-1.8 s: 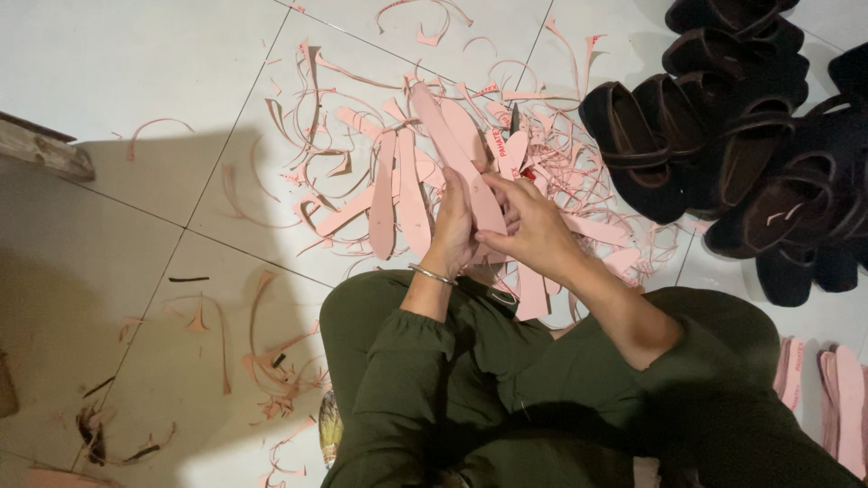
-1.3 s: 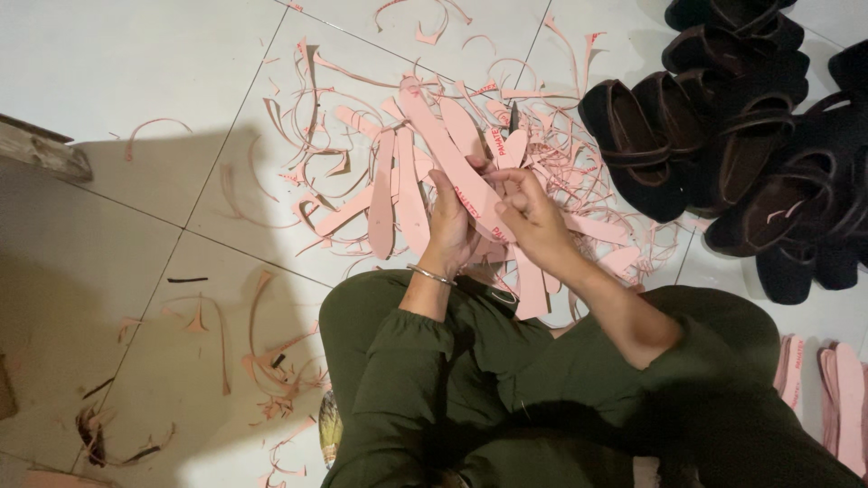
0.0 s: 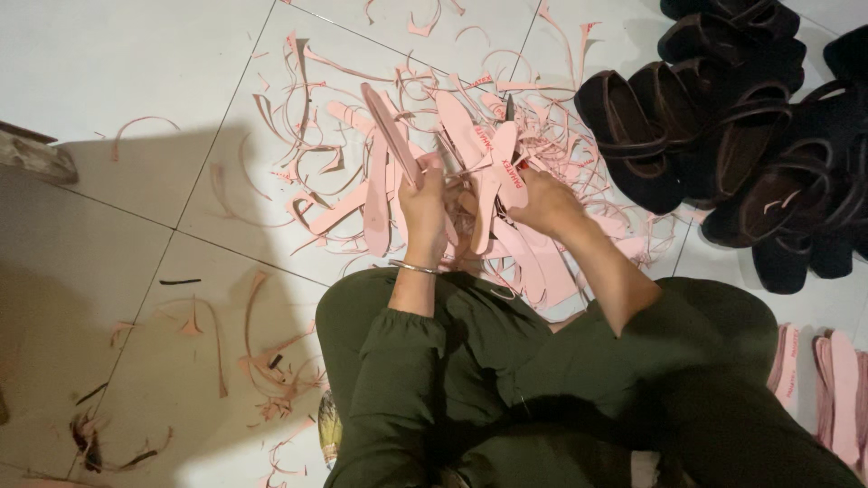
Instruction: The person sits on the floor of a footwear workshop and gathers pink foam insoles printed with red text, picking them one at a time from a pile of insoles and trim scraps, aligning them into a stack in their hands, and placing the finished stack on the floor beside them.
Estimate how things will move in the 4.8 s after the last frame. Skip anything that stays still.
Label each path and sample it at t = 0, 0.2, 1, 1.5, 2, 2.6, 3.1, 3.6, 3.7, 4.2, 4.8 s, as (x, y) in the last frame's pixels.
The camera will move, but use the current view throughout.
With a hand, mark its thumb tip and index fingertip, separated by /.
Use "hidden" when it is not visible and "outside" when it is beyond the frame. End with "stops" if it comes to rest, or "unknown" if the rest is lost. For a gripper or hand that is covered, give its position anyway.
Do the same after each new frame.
stack of pink foam insoles: (404, 156) (422, 146) (447, 148) (458, 158) (465, 158) (452, 160) (437, 169) (415, 160) (390, 158) (417, 142) (403, 150)
pink foam insole: (510, 167) (523, 152) (503, 164) (483, 172) (471, 164) (462, 153) (440, 168) hidden hidden hidden hidden
pink foam insole: (487, 190) (487, 190) (487, 190) (487, 190) (487, 190) (487, 190) (487, 190) (487, 190) (487, 190) (484, 143) (500, 53)
left hand: (436, 166)/(440, 162) (458, 169)/(460, 162) (489, 177)/(484, 174) (466, 168)/(490, 172) (476, 168)/(499, 173) (468, 166)/(494, 168) (433, 158)/(463, 171) (434, 162)/(453, 173) (418, 158)/(436, 171) (449, 172)/(444, 165) (438, 168)/(435, 163)
right hand: (511, 214)/(521, 186) (544, 181)/(536, 161) (526, 191)/(514, 181) (510, 201)/(505, 183) (495, 200)/(496, 185) (480, 211)/(475, 187) (472, 236)/(482, 189) (480, 223)/(480, 187) (502, 209)/(513, 189) (498, 212)/(518, 177) (519, 225)/(520, 189)

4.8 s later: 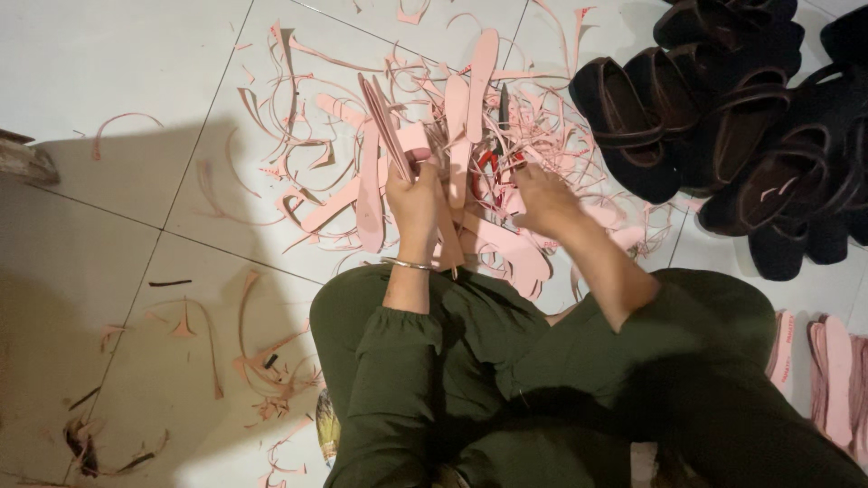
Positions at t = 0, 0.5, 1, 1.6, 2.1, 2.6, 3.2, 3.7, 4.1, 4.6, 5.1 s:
stack of pink foam insoles: (395, 142) (394, 142) (404, 139) (402, 139) (426, 135) (414, 134) (417, 135) (426, 137) (465, 161) (477, 151) (474, 160)
pink foam insole: (499, 241) (495, 237) (509, 128) (481, 191) (477, 150) (472, 181) (472, 180) (469, 177) hidden hidden hidden
pink foam insole: hidden hidden (537, 251) (537, 251) (537, 251) (534, 233) (546, 161) (528, 164) (504, 174) (498, 170) (507, 195)
left hand: (431, 161)/(428, 155) (432, 162)/(428, 156) (443, 164)/(436, 155) (441, 165)/(435, 155) (468, 162)/(461, 157) (459, 160)/(453, 157) (460, 161)/(455, 155) (459, 167)/(451, 156) (444, 162)/(488, 162) (473, 169)/(502, 173) (490, 206)/(496, 193)
right hand: (514, 217)/(515, 179) (501, 247)/(504, 209) (527, 172)/(532, 153) (502, 199)/(511, 191) (519, 177)/(513, 169) (524, 229)/(547, 222) (556, 169)/(549, 155) (547, 168)/(544, 150) (523, 177)/(518, 163) (513, 170)/(514, 157) (506, 205)/(490, 187)

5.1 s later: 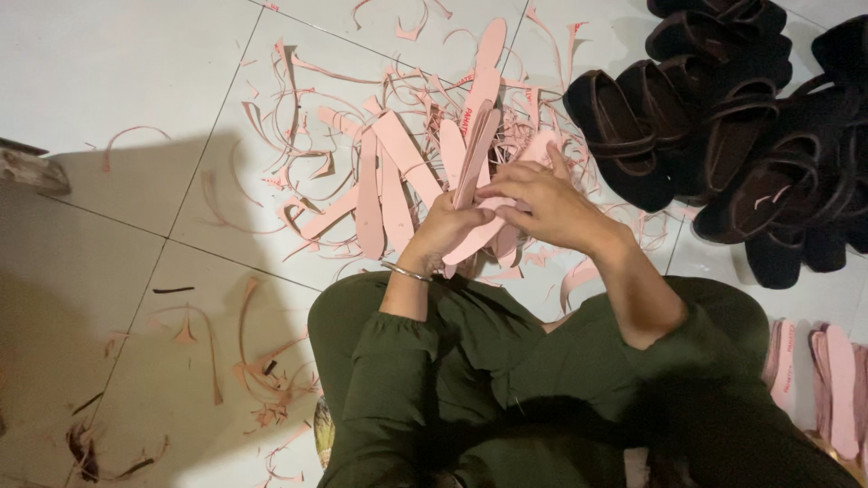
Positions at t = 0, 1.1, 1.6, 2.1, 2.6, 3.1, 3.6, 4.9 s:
stack of pink foam insoles: (471, 169) (457, 171) (465, 168) (431, 187) (445, 195) (474, 192) (485, 186) (496, 183)
pink foam insole: hidden hidden hidden hidden (471, 197) (497, 196) (493, 199) (510, 190)
left hand: (487, 215)/(493, 202) (478, 187)/(483, 191) (458, 206)/(474, 191) (422, 204)/(441, 199) (423, 200)/(447, 199) (462, 183)/(504, 194) (469, 180)/(512, 216) (477, 184)/(533, 212)
right hand: (502, 213)/(486, 196) (497, 199)/(482, 198) (469, 194)/(478, 151) (445, 195)/(461, 155) (478, 188)/(479, 169) (505, 185)/(506, 174) (501, 188)/(509, 177) (522, 182)/(527, 170)

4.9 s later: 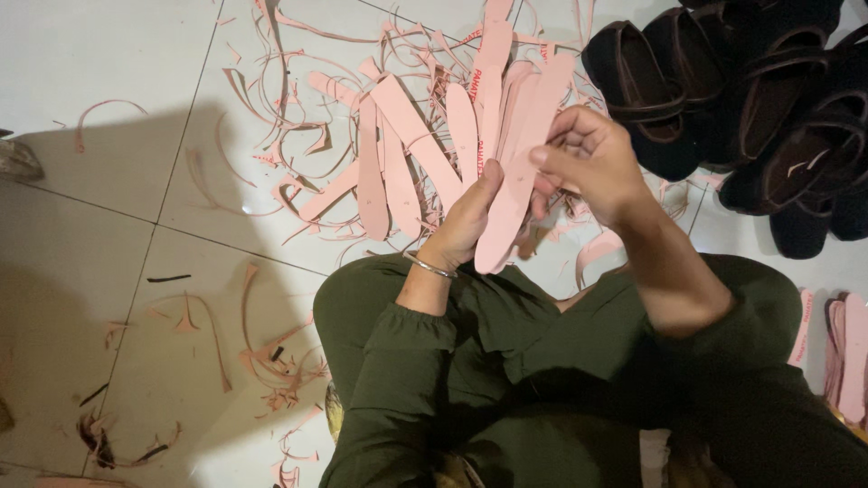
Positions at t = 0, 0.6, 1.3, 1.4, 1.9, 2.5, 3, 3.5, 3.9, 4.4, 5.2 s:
stack of pink foam insoles: (510, 156) (500, 156) (502, 166) (497, 166) (519, 172) (471, 139) (431, 119) (424, 115) (390, 121) (323, 163) (320, 169)
pink foam insole: (488, 79) (488, 79) (488, 79) (488, 79) (488, 79) (488, 79) (491, 80) (515, 79) (457, 158) (442, 149) (418, 92)
left hand: (490, 158)/(549, 187) (480, 153)/(535, 170) (496, 169)/(522, 173) (499, 166)/(523, 169) (543, 201)/(546, 185) (504, 165)/(503, 169) (467, 147)/(465, 140) (478, 143)/(469, 137) (436, 139)/(433, 136) (340, 137)/(340, 130) (341, 139)/(328, 131)
right hand: (538, 154)/(543, 140) (545, 147)/(545, 125) (506, 162)/(515, 119) (497, 165)/(509, 119) (511, 169)/(504, 132) (504, 124)/(498, 101) (502, 132)/(494, 114) (528, 127)/(537, 89) (648, 365)/(606, 341) (709, 464)/(687, 455) (536, 163)/(543, 140)

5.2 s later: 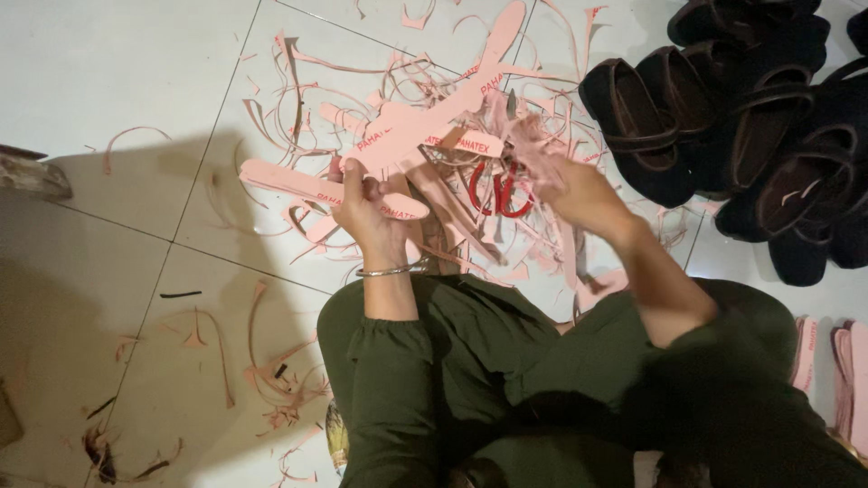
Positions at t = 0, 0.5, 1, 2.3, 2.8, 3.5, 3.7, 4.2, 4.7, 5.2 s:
stack of pink foam insoles: (330, 192) (332, 185) (351, 169) (371, 164) (422, 155) (307, 203) (305, 205) (316, 195) (501, 173) (487, 164)
pink foam insole: (500, 41) (500, 41) (500, 41) (500, 41) (500, 41) (500, 41) (484, 62) (476, 50) (520, 202) (513, 186)
pink foam insole: (423, 122) (431, 117) (479, 164) (469, 143) (435, 183) hidden hidden hidden hidden hidden
left hand: (350, 164)/(338, 157) (352, 161)/(341, 152) (391, 154)/(376, 140) (399, 148)/(397, 136) (437, 151)/(460, 152) (319, 176)/(333, 178) (315, 181)/(330, 185) (334, 168)/(339, 164) (520, 210)/(522, 203) (515, 206)/(515, 198)
right hand: (536, 189)/(544, 167) (548, 193)/(549, 152) (550, 165)/(536, 166) (527, 191)/(523, 174) (509, 207)/(499, 189) (519, 132)/(508, 112) (502, 108)/(479, 88) (511, 43)/(510, 41) (577, 139)/(567, 140) (540, 182)/(534, 167)

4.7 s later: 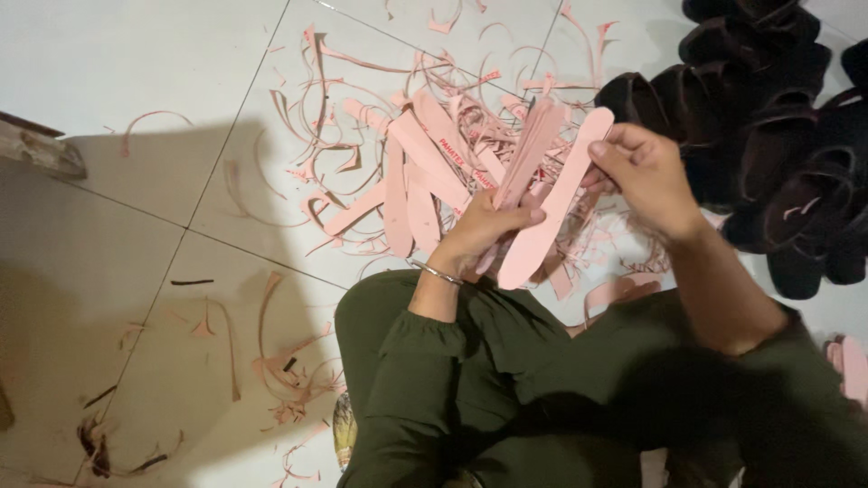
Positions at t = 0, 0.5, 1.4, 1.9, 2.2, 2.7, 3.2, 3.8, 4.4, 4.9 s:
stack of pink foam insoles: (519, 176) (504, 168) (453, 150) (441, 147) (437, 139) (437, 142) (438, 136) (382, 160) (306, 186) (294, 191)
pink foam insole: (559, 197) (541, 179) hidden hidden hidden hidden hidden hidden hidden hidden
pink foam insole: hidden hidden hidden (577, 171) (618, 124) (480, 142) (486, 138) (534, 143) hidden hidden
pink foam insole: (501, 230) (501, 230) (501, 230) (501, 230) (501, 230) (501, 230) (501, 230) (501, 230) (482, 233) (499, 188)
left hand: (537, 213)/(537, 207) (530, 209)/(529, 202) (465, 178)/(455, 170) (461, 177)/(453, 163) (476, 164)/(477, 162) (482, 165)/(483, 158) (484, 166)/(482, 158) (415, 156)/(411, 147) (343, 165)/(339, 159) (331, 172)/(325, 165)
right hand: (596, 147)/(585, 147) (556, 187)/(550, 173) (539, 204)/(538, 180) (574, 172)/(584, 164) (612, 135)/(627, 131) (534, 204)/(524, 189) (525, 203)/(527, 189) (516, 218)/(535, 196) (500, 235)/(482, 215) (533, 188)/(533, 182)

